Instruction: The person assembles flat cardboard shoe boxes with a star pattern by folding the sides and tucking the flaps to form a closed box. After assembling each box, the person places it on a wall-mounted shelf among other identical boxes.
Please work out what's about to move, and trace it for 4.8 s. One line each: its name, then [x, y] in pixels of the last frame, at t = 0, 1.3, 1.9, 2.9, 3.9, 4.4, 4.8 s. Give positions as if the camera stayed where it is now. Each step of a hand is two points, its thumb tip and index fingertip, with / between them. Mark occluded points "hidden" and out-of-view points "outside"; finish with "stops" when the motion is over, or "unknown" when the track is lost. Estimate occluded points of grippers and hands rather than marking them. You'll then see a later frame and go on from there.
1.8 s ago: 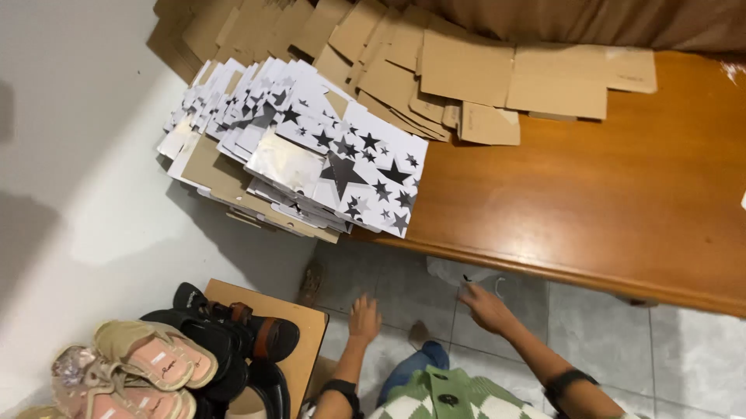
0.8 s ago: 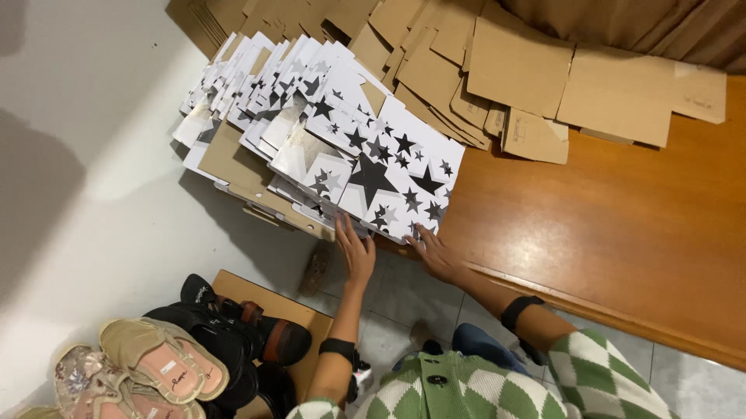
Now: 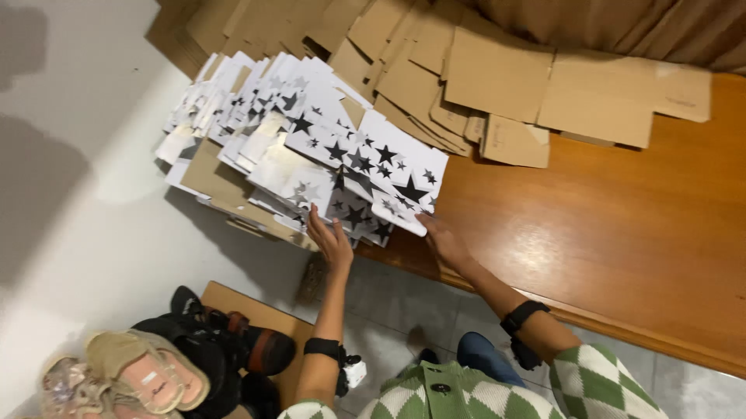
white star-patterned cardboard shoe box: [368, 161] [581, 321] [524, 317] [610, 289] [610, 337] [552, 313] [527, 306]
left hand: [336, 220]/[315, 205] [410, 254]/[414, 239] [409, 295]/[408, 273] [446, 245]/[446, 232] [442, 308]/[415, 257] [425, 276]/[406, 255] [426, 285]/[417, 269]
right hand: [428, 237]/[419, 215] [591, 286]/[571, 272] [566, 257]/[546, 259] [589, 272]/[607, 229] [580, 343]/[609, 274] [604, 302]/[570, 272] [557, 292]/[554, 280]

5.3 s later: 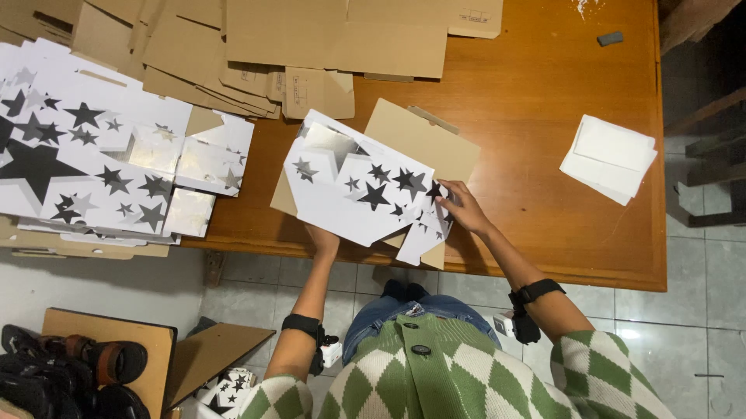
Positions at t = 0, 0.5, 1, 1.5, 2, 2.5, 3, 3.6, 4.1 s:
white star-patterned cardboard shoe box: [371, 184] [389, 177] [418, 182] [426, 206] [424, 198] [419, 191] [416, 188] [426, 187] [423, 187]
left hand: [336, 211]/[331, 202] [328, 220]/[329, 206] [296, 173]/[296, 163] [352, 175]/[365, 177] [336, 162]/[345, 165] [379, 176]/[347, 147] [376, 165]/[352, 147] stops
right hand: [439, 198]/[438, 182] [462, 192]/[455, 191] [492, 185]/[478, 184] [486, 188]/[475, 190] [497, 161]/[487, 167] [465, 176]/[470, 137] [462, 169]/[462, 134] [505, 177]/[492, 166] [486, 186]/[467, 149]

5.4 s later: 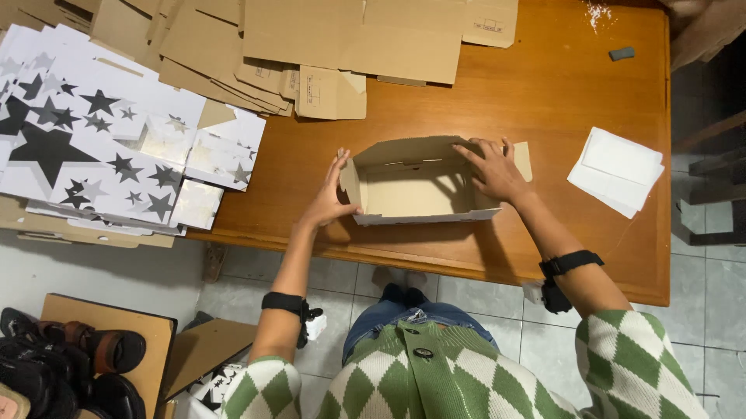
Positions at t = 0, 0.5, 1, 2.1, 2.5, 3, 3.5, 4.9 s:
left hand: [366, 214]/[348, 150] [378, 224]/[347, 158] [383, 215]/[355, 160] [375, 202]/[370, 174] [382, 199]/[383, 175] [387, 203]/[378, 173] [392, 212]/[383, 173] [375, 193]/[356, 163]
right hand: [475, 178]/[456, 146] [466, 170]/[453, 168] [461, 176]/[456, 171] [442, 177]/[440, 149] [444, 178]/[440, 153] [457, 168]/[462, 144] [513, 171]/[533, 156] [472, 169]/[489, 139]

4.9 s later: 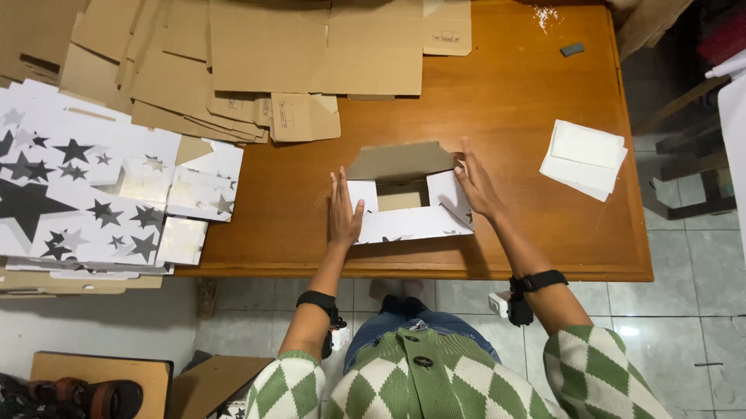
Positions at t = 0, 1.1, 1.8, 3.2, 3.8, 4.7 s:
white star-patterned cardboard shoe box: [408, 198] [402, 207] [401, 214] [390, 180] [393, 184] [384, 188]
left hand: [363, 198]/[342, 170] [378, 208]/[351, 176] [331, 198]/[338, 204] [352, 231]/[337, 209] [341, 219]/[340, 217] [323, 206]/[304, 190]
right hand: [457, 168]/[471, 136] [427, 206]/[437, 181] [465, 177]/[462, 174] [444, 215]/[452, 190] [437, 191]/[450, 157] [437, 201]/[437, 185]

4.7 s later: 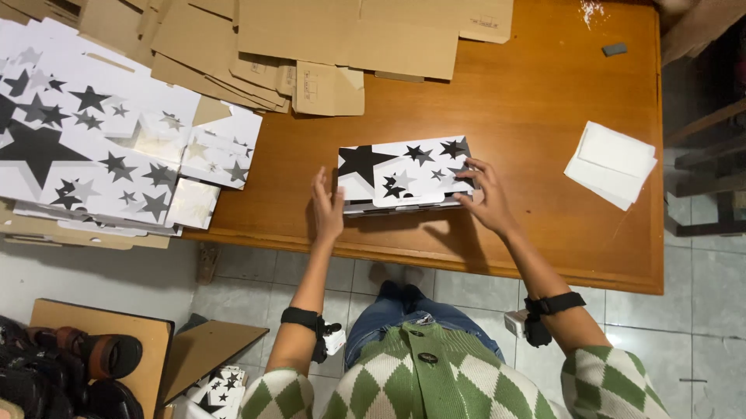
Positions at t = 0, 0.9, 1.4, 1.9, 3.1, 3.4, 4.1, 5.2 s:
white star-patterned cardboard shoe box: [404, 175] [408, 172] [405, 169] [410, 164] [412, 162] [409, 162] [410, 151] [409, 152]
left hand: [341, 187]/[323, 169] [385, 205]/[359, 177] [381, 205]/[358, 175] [394, 205]/[396, 163] [397, 204]/[404, 171] [395, 202]/[401, 171] [401, 193]/[402, 160] [403, 194]/[400, 162]
right hand: [457, 194]/[459, 177] [434, 202]/[447, 182] [432, 202]/[443, 183] [430, 199]/[423, 179] [427, 197]/[421, 183] [428, 198]/[419, 184] [419, 196]/[418, 188] [417, 193]/[416, 187]

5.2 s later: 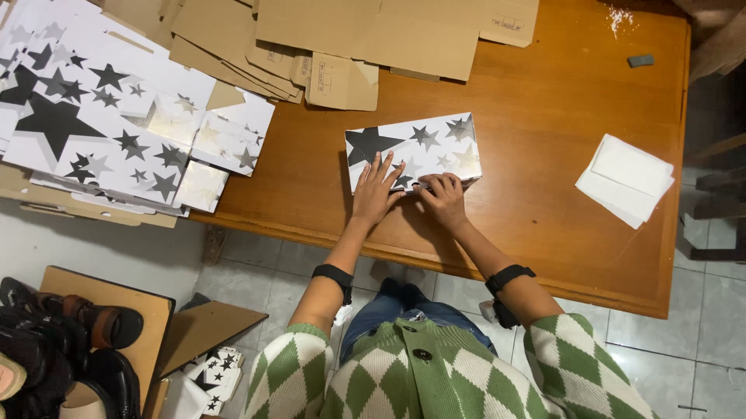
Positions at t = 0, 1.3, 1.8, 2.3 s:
white star-patterned cardboard shoe box: [413, 154] [379, 154] [374, 132] [335, 202]
left hand: [405, 195]/[404, 164] [351, 182]/[343, 163] [393, 203]/[349, 185] [367, 247]/[326, 238]
right hand: [419, 195]/[418, 188] [445, 158]/[442, 129] [443, 165]/[433, 105] [389, 232]/[358, 194]

